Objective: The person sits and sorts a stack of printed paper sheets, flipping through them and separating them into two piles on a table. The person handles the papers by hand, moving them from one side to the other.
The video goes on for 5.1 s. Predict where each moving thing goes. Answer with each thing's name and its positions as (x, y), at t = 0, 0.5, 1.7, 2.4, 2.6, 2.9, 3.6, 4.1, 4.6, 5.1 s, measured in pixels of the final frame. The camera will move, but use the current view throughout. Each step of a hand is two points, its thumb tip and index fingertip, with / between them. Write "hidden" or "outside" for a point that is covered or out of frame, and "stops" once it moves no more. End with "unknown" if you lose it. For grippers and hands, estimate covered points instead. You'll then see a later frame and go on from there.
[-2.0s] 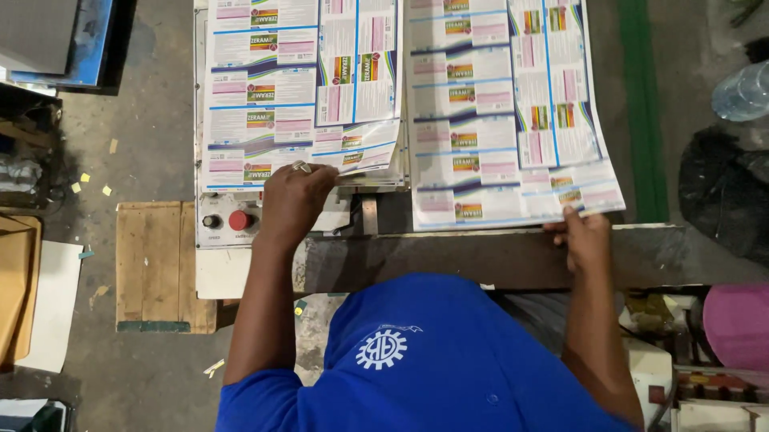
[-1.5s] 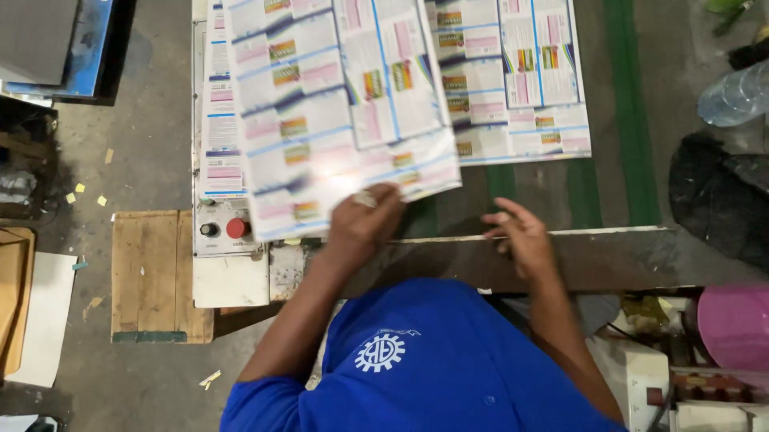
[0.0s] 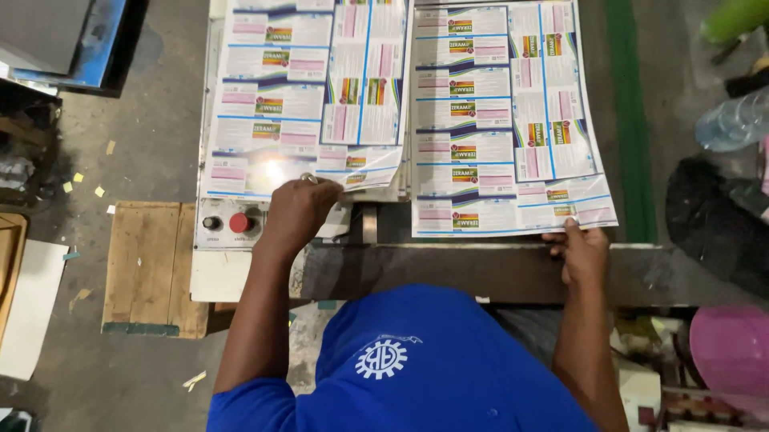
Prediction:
printed label sheet: (505, 110) outside outside outside outside outside hidden hidden hidden hidden
printed label sheet: (310, 84) (294, 87) (504, 169) (406, 74) (406, 74) (406, 74) (406, 74) (406, 74) (406, 74) hidden
printed label sheet: hidden (214, 91) (298, 86) (293, 109) (300, 150) (391, 158) (515, 168) (495, 106) (448, 18) (448, 18)
printed label sheet: hidden hidden hidden (118, 134) (118, 134) (118, 134) (118, 134) (284, 95) (352, 123) (489, 151)
left hand: (335, 196)/(337, 193) (390, 207)/(397, 193) (316, 183)/(316, 179) (355, 217)/(357, 201) (418, 248)/(414, 231) (396, 221)/(387, 208) (329, 199)/(318, 170) (311, 183)/(309, 184) (435, 239)/(435, 218) (336, 215)/(316, 168)
right hand: (568, 222)/(566, 216) (506, 223)/(506, 205) (594, 278)/(590, 271) (518, 223)/(521, 207) (448, 229)/(441, 219) (520, 227)/(518, 217) (585, 272)/(588, 264) (555, 201)/(552, 196) (467, 222)/(461, 205) (558, 255)/(557, 247)

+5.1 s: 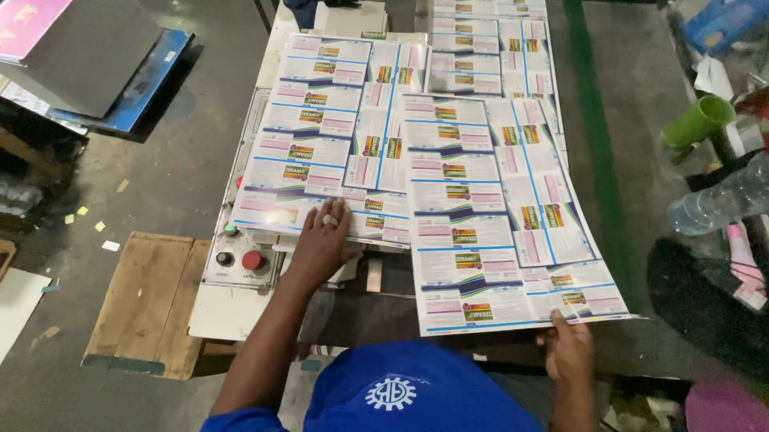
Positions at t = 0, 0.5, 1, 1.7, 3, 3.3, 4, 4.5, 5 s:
printed label sheet: (499, 206) (505, 215) (507, 163) (540, 125) hidden hidden hidden hidden hidden
printed label sheet: (336, 132) (340, 135) (351, 131) (461, 202) (514, 163) (517, 85) (517, 85) (517, 85) hidden
printed label sheet: hidden hidden hidden (322, 138) (356, 133) (396, 162) (508, 217) (531, 215) (517, 164)
printed label sheet: hidden hidden hidden hidden hidden (381, 132) (381, 132) (392, 129) (398, 140)
left hand: (357, 251)/(346, 207) (336, 221)/(334, 219) (336, 223)/(340, 213) (408, 261)/(406, 237) (339, 221)/(342, 213) (413, 267)/(419, 251) (356, 248)/(356, 222) (344, 214)/(346, 206) (350, 233)/(353, 225)
right hand: (555, 311)/(554, 304) (547, 326)/(547, 316) (538, 276)/(537, 269) (523, 300)/(524, 290) (551, 269)/(550, 263) (491, 290)/(487, 275) (573, 322)/(570, 316) (585, 336)/(583, 329) (557, 268)/(559, 264)

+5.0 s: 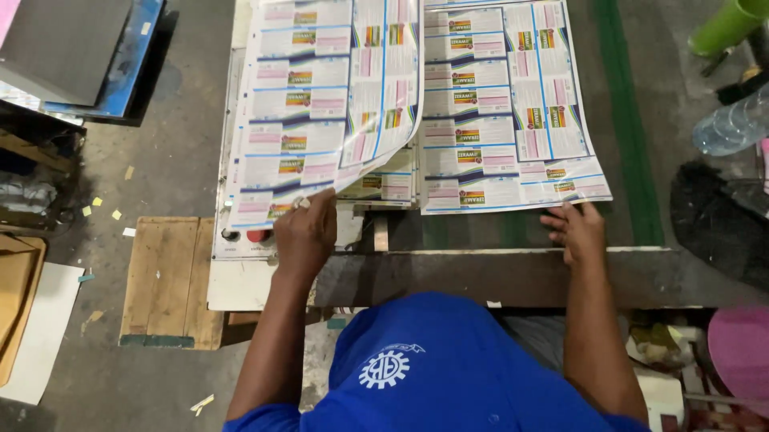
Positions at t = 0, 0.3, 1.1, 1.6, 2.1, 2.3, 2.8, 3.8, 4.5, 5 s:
printed label sheet: (507, 98) (476, 5) (476, 5) (476, 5) (476, 5) (476, 5) (476, 5) hidden hidden hidden
printed label sheet: (329, 102) (338, 132) (528, 155) (543, 147) (496, 88) (497, 62) (470, 2) (470, 2) (470, 2) hidden
printed label sheet: hidden (235, 134) (235, 134) (317, 101) (313, 96) (310, 98) (357, 136) (502, 119) outside outside
printed label sheet: hidden hidden hidden hidden hidden hidden (244, 97) (315, 93) (371, 115) (509, 136)
left hand: (334, 203)/(336, 194) (417, 247)/(419, 236) (367, 225)/(340, 178) (337, 205)/(339, 197) (340, 219)/(345, 206) (334, 215)/(339, 206) (444, 241)/(447, 222) (332, 209)/(328, 205) (431, 226)/(436, 203) (364, 220)/(354, 185)
right hand: (565, 205)/(569, 200) (505, 243)/(502, 226) (601, 266)/(602, 257) (608, 260)/(610, 253) (553, 176)/(551, 169) (551, 145)/(547, 142) (481, 219)/(470, 217) (567, 204)/(565, 199) (479, 224)/(472, 209) (592, 240)/(593, 232)

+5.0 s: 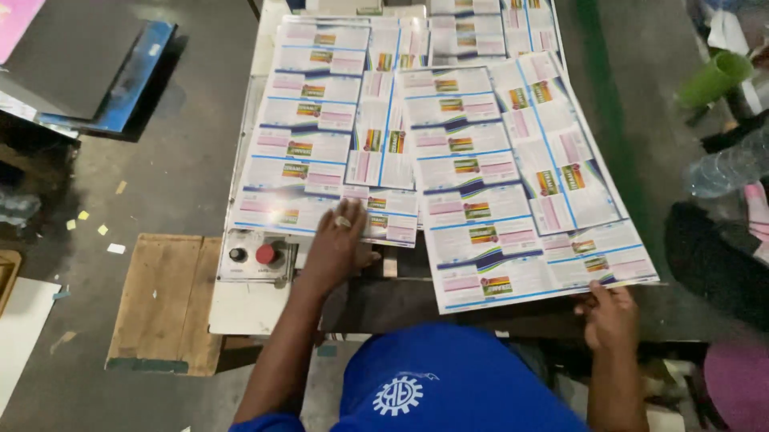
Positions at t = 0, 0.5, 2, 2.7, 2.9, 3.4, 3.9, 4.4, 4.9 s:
printed label sheet: (519, 180) (523, 185) (505, 86) hidden hidden hidden hidden hidden hidden
printed label sheet: (334, 122) (349, 122) (536, 206) (520, 152) (533, 131) (533, 131) (533, 131) (533, 131) hidden
printed label sheet: hidden hidden (346, 131) (339, 141) (356, 147) (450, 178) (533, 207) (531, 189) (555, 99)
printed label sheet: hidden hidden hidden hidden hidden (301, 135) (339, 131) (343, 139) (361, 150)
left hand: (376, 249)/(369, 214) (353, 228)/(353, 223) (342, 237)/(349, 221) (331, 231)/(335, 220) (363, 245)/(370, 231) (422, 267)/(420, 242) (341, 232)/(343, 221) (339, 241)/(344, 229) (370, 258)/(377, 241)
right hand: (592, 286)/(593, 278) (580, 293)/(579, 284) (595, 313)/(596, 306) (574, 257)/(577, 250) (556, 277)/(569, 265) (531, 272)/(526, 264) (592, 319)/(590, 311) (576, 297)/(573, 291) (542, 274)/(548, 262)

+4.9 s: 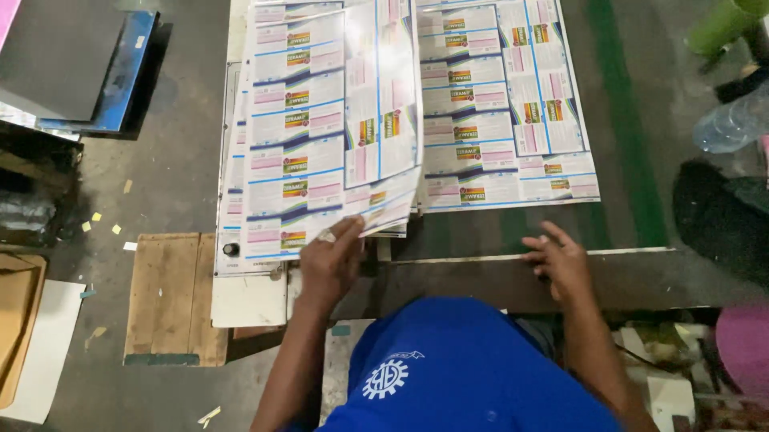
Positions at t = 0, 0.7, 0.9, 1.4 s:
printed label sheet: (334, 126) (475, 157) (517, 159) (516, 153)
printed label sheet: (237, 138) (237, 138) (237, 138) (313, 110)
left hand: (357, 239)/(362, 221) (370, 243)/(366, 212) (350, 230)/(345, 207) (337, 217)/(337, 210)
right hand: (545, 236)/(551, 223) (573, 246)/(573, 239) (601, 255)/(602, 247) (594, 255)/(594, 249)

